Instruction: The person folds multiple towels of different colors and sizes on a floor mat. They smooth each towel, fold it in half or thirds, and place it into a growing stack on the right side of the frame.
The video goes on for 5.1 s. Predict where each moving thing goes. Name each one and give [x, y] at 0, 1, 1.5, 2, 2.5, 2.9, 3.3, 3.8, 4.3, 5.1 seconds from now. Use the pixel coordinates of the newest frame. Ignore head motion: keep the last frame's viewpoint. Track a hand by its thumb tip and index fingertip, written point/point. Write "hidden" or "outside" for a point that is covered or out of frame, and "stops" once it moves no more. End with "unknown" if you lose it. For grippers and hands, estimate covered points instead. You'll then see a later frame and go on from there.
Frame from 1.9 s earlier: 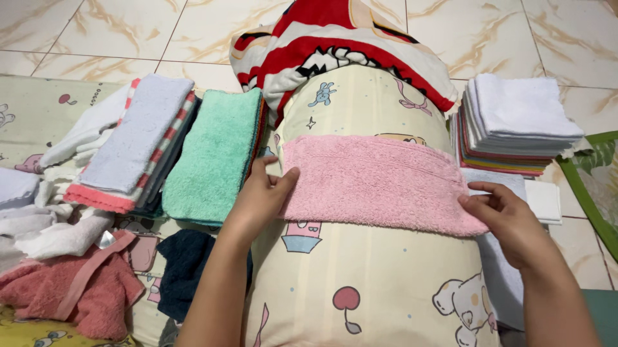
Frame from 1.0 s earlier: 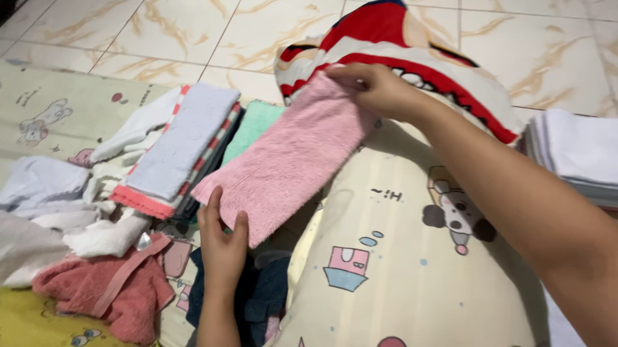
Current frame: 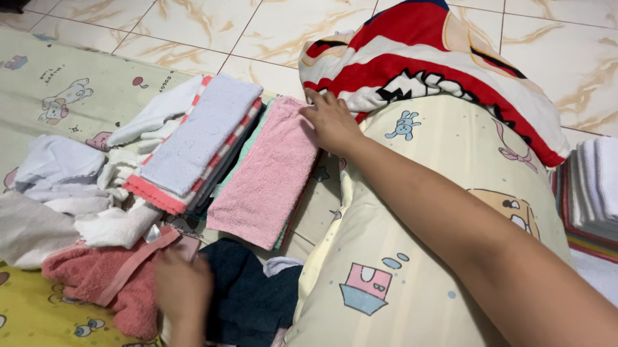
white scallop-edged towel: hidden hidden hidden hidden hidden [545, 133] outside outside outside [483, 285]
bunch of white and pale yellow cloths: [87, 220] [99, 191] [457, 146] [468, 160] [449, 108] [480, 82] [481, 126] stops
left hand: [198, 255]/[172, 248] [102, 195]/[55, 185] [398, 199]/[449, 169] [438, 221]/[481, 185] [420, 139]/[435, 95] [527, 110]/[475, 80] outside outside outside [377, 143]/[375, 140]
right hand: [309, 127]/[301, 112] [392, 162]/[385, 149] [550, 124]/[507, 111] [542, 153]/[534, 133] [490, 127]/[488, 115] [554, 80]/[554, 70] outside outside outside [582, 182]/[575, 169]

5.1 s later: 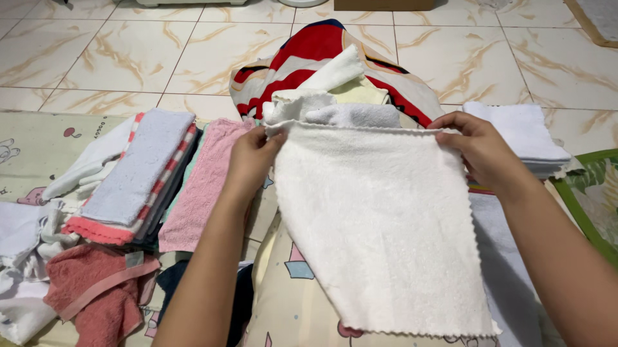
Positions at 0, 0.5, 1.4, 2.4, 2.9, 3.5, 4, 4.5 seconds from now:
bunch of white and pale yellow cloths: [333, 99] [333, 99] [364, 78] [435, 50] [470, 130] [491, 129] [484, 115] [511, 117]
small white cloth with zigzag edge: [290, 106] [290, 106] [188, 71] [324, 80] [318, 67] [318, 73] [295, 72] [300, 88]
left hand: [284, 135]/[285, 134] [282, 131]/[276, 139] [162, 23]/[160, 24] [310, 6]/[301, 6] [328, 73]/[315, 68] [292, 108]/[289, 105] [426, 29]/[425, 26] [304, 93]/[297, 84]
right hand: [436, 138]/[431, 130] [402, 110]/[401, 109] [379, 23]/[368, 18] [379, 58]/[367, 31] [452, 37]/outside [495, 41]/outside [487, 50]/[481, 12] [502, 32]/[493, 3]

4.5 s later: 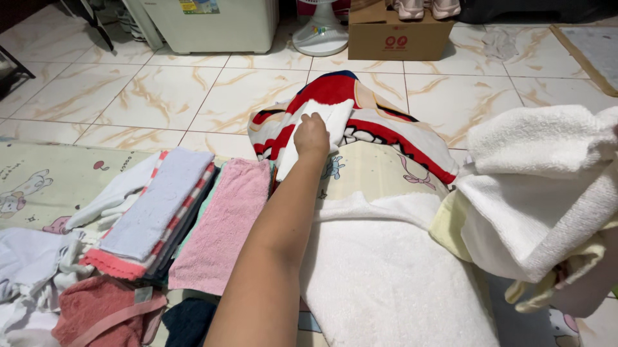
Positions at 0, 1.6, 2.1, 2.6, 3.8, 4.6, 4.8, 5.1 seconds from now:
white scallop-edged towel: [391, 275] [391, 275] [391, 275] [396, 286] [386, 235] [382, 284] [383, 299] [386, 297]
bunch of white and pale yellow cloths: [536, 202] [381, 42] [338, 123] stops
small white cloth with zigzag edge: [319, 130] [396, 69] [342, 165] stops
left hand: [323, 133]/[316, 125] outside [293, 124]/[270, 128] [346, 204]/[343, 194] [320, 297]/[332, 273] outside outside outside/[322, 320]
right hand: [523, 107]/[512, 78] [376, 22]/[383, 2] [386, 154]/[382, 141] [425, 195]/[420, 186] [409, 317]/[385, 275] outside outside [496, 340]/[445, 291]

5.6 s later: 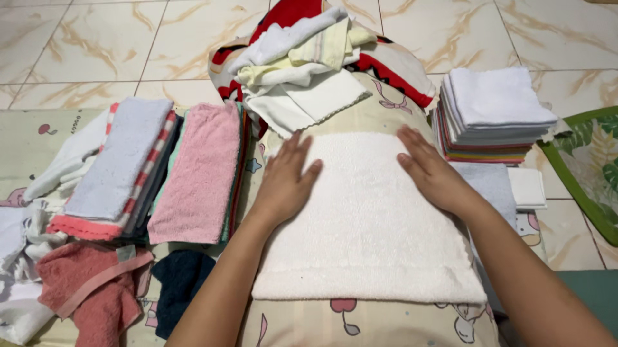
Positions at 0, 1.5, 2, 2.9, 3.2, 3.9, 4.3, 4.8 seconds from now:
white scallop-edged towel: [365, 218] [365, 218] [365, 218] [360, 220] [360, 198] [360, 175] stops
left hand: [319, 165]/[310, 137] [422, 206]/[402, 179] [426, 200]/[404, 181] [298, 299]/[291, 282] [281, 202]/[269, 199] [287, 140]/[281, 134] [321, 154]/[321, 142] [326, 170]/[323, 145]
right hand: [399, 158]/[398, 132] [515, 153]/[401, 141] [519, 155]/[405, 138] [445, 301]/[449, 291] [449, 197]/[449, 191] [418, 137]/[418, 130] [392, 131]/[393, 98] [375, 170]/[388, 136]

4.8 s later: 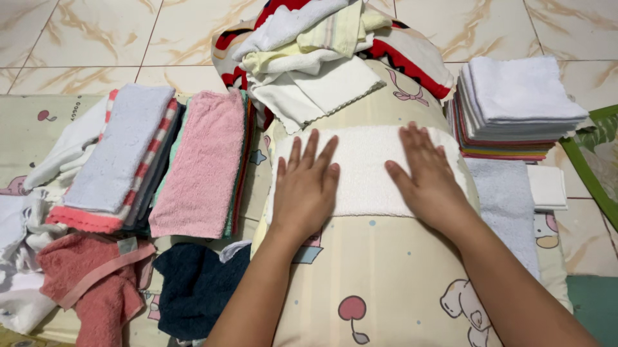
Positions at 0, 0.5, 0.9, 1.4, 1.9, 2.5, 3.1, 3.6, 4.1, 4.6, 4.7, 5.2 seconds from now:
white scallop-edged towel: [367, 173] [367, 173] [367, 171] [401, 214] [369, 181] [372, 184] [354, 184] [345, 183] [418, 196] [431, 178] stops
left hand: [336, 165]/[334, 136] [320, 201]/[290, 148] [291, 214]/[300, 193] [238, 169]/[245, 163] [279, 143]/[277, 145] [275, 191]/[278, 168] [281, 209]/[273, 164] [298, 190]/[276, 127] [465, 169]/[459, 109] [402, 145]/[403, 120] [405, 153]/[403, 122] [434, 233]/[431, 212]
right hand: [389, 165]/[404, 129] [440, 199]/[462, 144] [458, 220]/[442, 183] [540, 156]/[529, 140] [460, 138]/[452, 138] [471, 207]/[461, 165] [404, 153]/[401, 124] [356, 156]/[353, 127] [452, 166]/[439, 140] [473, 167]/[461, 140] [482, 166]/[466, 141] [480, 202]/[480, 188]

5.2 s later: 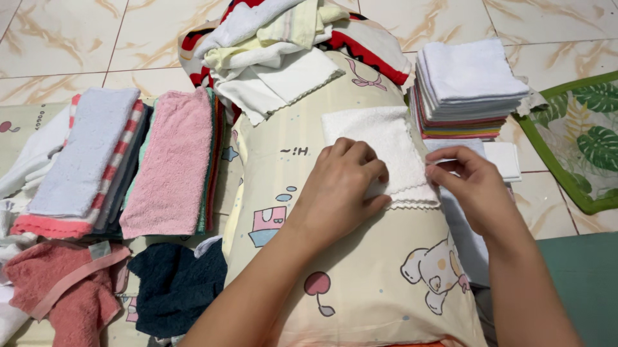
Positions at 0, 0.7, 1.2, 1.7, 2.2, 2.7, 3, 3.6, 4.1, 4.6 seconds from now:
white scallop-edged towel: [386, 152] [388, 162] [376, 162] [376, 162] [379, 161] [374, 44] [354, 152] [356, 155] [407, 92] [475, 32]
left hand: [386, 202]/[381, 183] [359, 181]/[374, 144] [366, 149]/[360, 117] [364, 154]/[347, 115] [338, 122]/[298, 104] [304, 68]/[290, 48] [305, 195]/[305, 181] [308, 155]/[291, 135] [373, 99]/[376, 68] [444, 49]/[439, 9]
right hand: [431, 172]/[430, 160] [445, 178]/[440, 180] [371, 139]/[364, 103] [394, 152]/[412, 127] [413, 125]/[398, 132] [424, 69]/[429, 48] [409, 188]/[400, 176] [405, 139]/[400, 118] [442, 107]/[436, 60] [506, 44]/[511, 3]

